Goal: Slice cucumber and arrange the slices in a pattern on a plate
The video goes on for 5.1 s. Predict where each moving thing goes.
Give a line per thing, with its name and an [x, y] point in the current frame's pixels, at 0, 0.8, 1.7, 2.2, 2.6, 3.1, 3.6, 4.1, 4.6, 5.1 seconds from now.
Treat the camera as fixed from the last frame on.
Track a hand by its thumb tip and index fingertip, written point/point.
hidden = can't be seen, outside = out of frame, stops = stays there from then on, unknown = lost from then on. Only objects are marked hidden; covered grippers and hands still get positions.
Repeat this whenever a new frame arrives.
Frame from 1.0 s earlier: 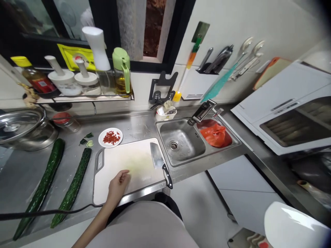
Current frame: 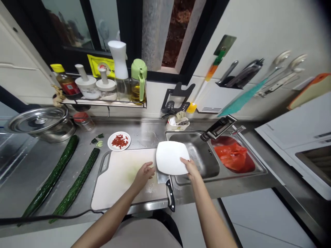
white square plate: [172, 158] [148, 138] stops
cucumber with trimmed end: [79, 185] [79, 185] [79, 185] [79, 185] [79, 185] [79, 182] [84, 181] [100, 176] [108, 179] [105, 184]
black-handled cleaver: [167, 185] [167, 185] [167, 185] [167, 185] [167, 185] [167, 185] [164, 176] [164, 176] [164, 176] [156, 171]
left hand: [153, 168]/[152, 164] [137, 147]/[135, 143] [134, 146]/[134, 141] [128, 151]/[128, 148] [100, 157]/[99, 153] [93, 163]/[88, 156] [100, 167]/[98, 157] [111, 173]/[111, 160] [120, 178]/[122, 165] [124, 179]/[127, 168]
right hand: [180, 159]/[181, 156] [157, 140]/[159, 138] [158, 138]/[158, 138] [136, 133]/[135, 135] [127, 137]/[125, 137] [161, 161]/[161, 163] [165, 179]/[168, 176] [164, 179]/[168, 177] [164, 180]/[168, 178] [160, 178]/[159, 173]

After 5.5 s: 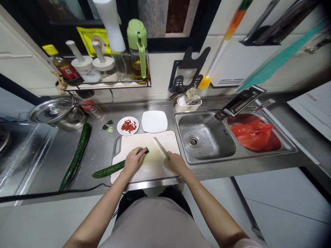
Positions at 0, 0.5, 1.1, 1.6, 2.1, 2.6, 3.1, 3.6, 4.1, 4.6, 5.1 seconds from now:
black-handled cleaver: [164, 151] [152, 151] [150, 152] [154, 158] [152, 156] [152, 156] [151, 154] [150, 153] [148, 149] [153, 157] [147, 148]
right hand: [170, 158]/[168, 157] [157, 159]/[156, 158] [155, 161]/[155, 159] [159, 168]/[158, 166] [158, 166]/[157, 165] [156, 164]/[155, 163] [155, 162]/[154, 161] [154, 160]/[153, 159] [154, 159]/[152, 158] [158, 165]/[157, 165] [153, 157]/[151, 156]

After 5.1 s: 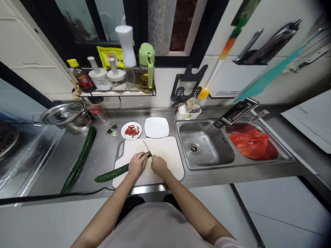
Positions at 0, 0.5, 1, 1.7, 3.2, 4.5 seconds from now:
black-handled cleaver: [149, 153] [157, 156] [162, 163] [162, 163] [166, 158] [155, 159]
thin cucumber slice: hidden hidden [152, 156] [150, 152] [129, 143] [129, 143]
left hand: [147, 158]/[150, 153] [146, 159]/[146, 151] [146, 156]/[146, 151] [147, 153]/[148, 152] [125, 143]/[126, 141] [148, 157]/[150, 154]
right hand: [155, 161]/[153, 160] [163, 162]/[161, 161] [169, 167]/[165, 158] [169, 166]/[165, 158] [173, 165]/[171, 159] [159, 166]/[159, 166]

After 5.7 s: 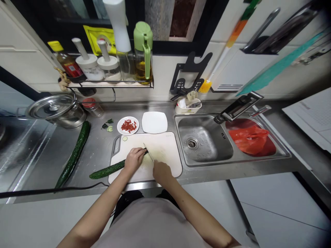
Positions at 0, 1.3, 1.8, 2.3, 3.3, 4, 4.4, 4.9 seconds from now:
black-handled cleaver: [151, 157] [148, 152] [148, 151] [150, 155] [150, 155] [157, 157] [158, 159] [160, 160]
left hand: [144, 153]/[147, 150] [144, 153]/[147, 151] [144, 153]/[147, 151] [144, 153]/[147, 151] [144, 153]/[147, 151] [138, 149]/[140, 144] [144, 152]/[146, 150] [146, 153]/[148, 153]
right hand: [157, 167]/[155, 166] [152, 162]/[150, 159] [151, 158]/[150, 156] [154, 164]/[153, 162] [154, 164]/[153, 162] [165, 163]/[162, 160] [164, 163]/[161, 154] [165, 163]/[162, 155]

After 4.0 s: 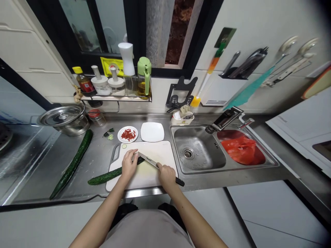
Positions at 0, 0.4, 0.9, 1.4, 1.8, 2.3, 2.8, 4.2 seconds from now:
black-handled cleaver: [154, 163] [155, 165] [157, 166] [157, 164] [157, 163] [159, 162] [158, 161] [146, 157]
thin cucumber slice: hidden [145, 159] [146, 160] [133, 150] [127, 147] [127, 145] hidden [127, 146]
left hand: [137, 154]/[138, 150] [142, 157]/[144, 156] [144, 159]/[146, 159] [131, 150]/[132, 150] [124, 147]/[125, 145] [124, 146]/[125, 145] [131, 148]/[132, 146] [140, 159]/[144, 157]
right hand: [161, 168]/[158, 166] [160, 169]/[158, 160] [161, 169]/[158, 161] [165, 170]/[162, 161] [165, 169]/[163, 161] [166, 169]/[164, 161] [163, 165]/[162, 163] [151, 165]/[150, 165]

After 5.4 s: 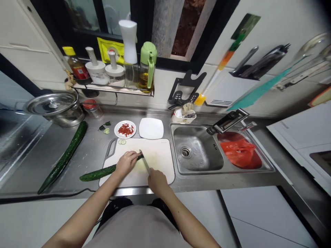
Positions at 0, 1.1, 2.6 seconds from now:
black-handled cleaver: [147, 165] [142, 157] [142, 156]
right hand: [152, 175]/[150, 173] [146, 167]/[145, 166] [146, 166]/[145, 165]

